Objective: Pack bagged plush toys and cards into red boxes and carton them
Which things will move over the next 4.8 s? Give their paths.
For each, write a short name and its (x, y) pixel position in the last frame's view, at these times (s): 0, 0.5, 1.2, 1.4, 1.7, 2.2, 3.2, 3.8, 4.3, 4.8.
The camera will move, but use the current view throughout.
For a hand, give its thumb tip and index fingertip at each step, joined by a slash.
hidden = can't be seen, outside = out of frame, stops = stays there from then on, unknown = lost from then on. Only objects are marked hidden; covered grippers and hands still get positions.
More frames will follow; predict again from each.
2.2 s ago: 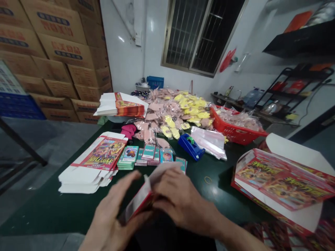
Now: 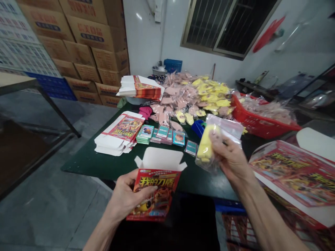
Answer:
red printed toy box: (154, 192) (170, 198) (180, 177) (179, 171) (167, 162) (162, 164) (146, 161) (139, 162) (137, 164) (134, 168)
bagged yellow plush toy: (208, 146) (205, 154) (193, 156) (185, 160) (169, 150) (162, 152) hidden hidden hidden hidden
small bunch of picture cards: (191, 147) (191, 147) (191, 147) (191, 147) hidden hidden (191, 146) (193, 136) (181, 137) (181, 138)
left hand: (158, 187)/(156, 180) (175, 192)/(176, 179) (180, 181)/(174, 176) (179, 174)/(172, 168) (171, 166)/(167, 162) (171, 167)/(163, 167) (144, 162)/(131, 155) (136, 162)/(123, 153) (132, 164)/(121, 154) (130, 165)/(117, 153)
right hand: (207, 146)/(211, 138) (201, 156)/(224, 155) (218, 165)/(225, 145) (202, 176)/(195, 166) (168, 165)/(171, 157) (167, 163)/(164, 160) (189, 150)/(191, 151) (197, 143)/(192, 141) (180, 142)/(177, 141) (180, 141)/(178, 142)

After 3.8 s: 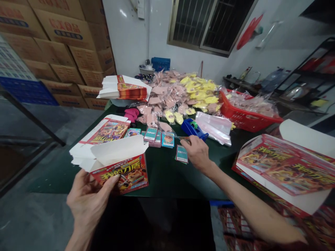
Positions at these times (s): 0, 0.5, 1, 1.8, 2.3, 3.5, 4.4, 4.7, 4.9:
red printed toy box: (121, 174) (119, 176) (116, 182) (148, 182) (142, 185) (159, 181) (162, 176) (164, 176) (160, 182)
small bunch of picture cards: (182, 138) (170, 140) (170, 140) (205, 139) (188, 138) hidden hidden hidden hidden
left hand: (117, 175)/(101, 167) (113, 177)/(99, 167) (110, 179)/(95, 166) (141, 181)/(129, 164) (135, 181)/(123, 165) (157, 178)/(140, 170) (143, 167)/(149, 167) (148, 168)/(150, 158) (145, 169)/(150, 173)
right hand: (186, 144)/(182, 143) (169, 145)/(167, 143) (170, 144)/(168, 145) (214, 139)/(216, 131) (197, 132)/(199, 139) (166, 181)/(167, 159) (186, 165)/(183, 159) (185, 171)/(179, 167) (184, 193)/(175, 176)

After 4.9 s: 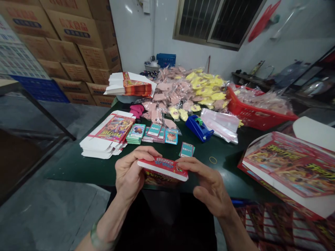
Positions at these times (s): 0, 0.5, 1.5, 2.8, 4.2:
red printed toy box: (162, 173) (166, 175) (165, 170) (165, 161) (164, 162)
left hand: (148, 160)/(153, 164) (154, 166)/(157, 163) (166, 176)/(161, 165) (164, 165)/(159, 158) (165, 167)/(160, 161)
right hand: (186, 184)/(177, 168) (187, 175)/(181, 169) (175, 181)/(179, 169) (210, 120)/(210, 121) (171, 161)/(171, 175)

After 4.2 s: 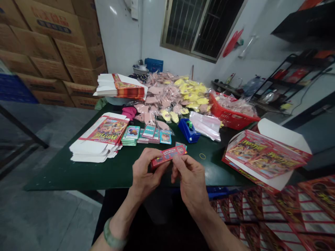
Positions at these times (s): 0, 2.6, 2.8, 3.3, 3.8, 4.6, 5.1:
red printed toy box: (168, 157) hidden hidden hidden hidden (269, 161) (269, 161)
red printed toy box: (106, 131) (106, 131) (106, 131) (103, 133) (118, 159) (164, 153) (167, 150)
left hand: (168, 162)/(164, 156) (109, 149)/(109, 141) (108, 157)/(109, 146) (111, 159)/(109, 147) (118, 159)/(98, 142) (159, 147)/(156, 139) (156, 144)/(156, 138)
right hand: (175, 155)/(175, 168) (191, 130)/(189, 123) (136, 122)/(131, 118) (103, 113)/(107, 113) (105, 141)/(108, 148) (174, 139)/(179, 129) (180, 141)/(173, 136)

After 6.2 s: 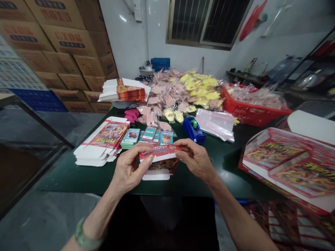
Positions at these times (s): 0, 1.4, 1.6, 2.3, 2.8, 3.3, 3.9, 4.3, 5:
red printed toy box: (160, 160) (160, 165) (161, 162) (165, 160) (167, 158) (168, 158) (167, 161) (157, 165) (157, 158)
left hand: (150, 157)/(153, 152) (154, 163)/(165, 155) (160, 162)/(164, 157) (159, 155)/(161, 153) (161, 154)/(162, 153) (161, 155)/(162, 155) (161, 165)/(165, 156) (162, 167)/(145, 150) (156, 162)/(155, 155)
right hand: (175, 153)/(173, 145) (178, 154)/(171, 152) (179, 156)/(173, 153) (176, 160)/(181, 144) (172, 168)/(173, 158) (172, 171)/(164, 161) (174, 176)/(182, 155) (166, 171)/(178, 150) (174, 160)/(169, 151)

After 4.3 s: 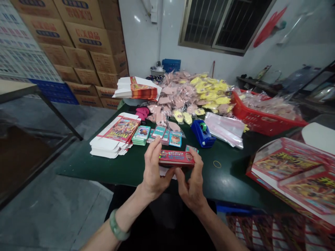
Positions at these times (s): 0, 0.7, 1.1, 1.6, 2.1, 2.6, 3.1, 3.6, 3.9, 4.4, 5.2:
left hand: (176, 164)/(165, 145) (170, 159)/(171, 151) (166, 164)/(170, 159) (167, 158)/(168, 154) (166, 159)/(168, 156) (167, 159)/(168, 155) (171, 162)/(170, 158) (173, 167)/(171, 159) (174, 168)/(172, 160) (173, 169)/(188, 158) (170, 160)/(182, 151)
right hand: (178, 169)/(192, 149) (187, 159)/(184, 150) (201, 149)/(197, 140) (210, 132)/(212, 136) (210, 130)/(210, 131) (211, 140)/(209, 141) (201, 156)/(197, 161) (183, 166)/(181, 177) (183, 167)/(181, 176) (182, 165)/(185, 181) (173, 170)/(173, 182)

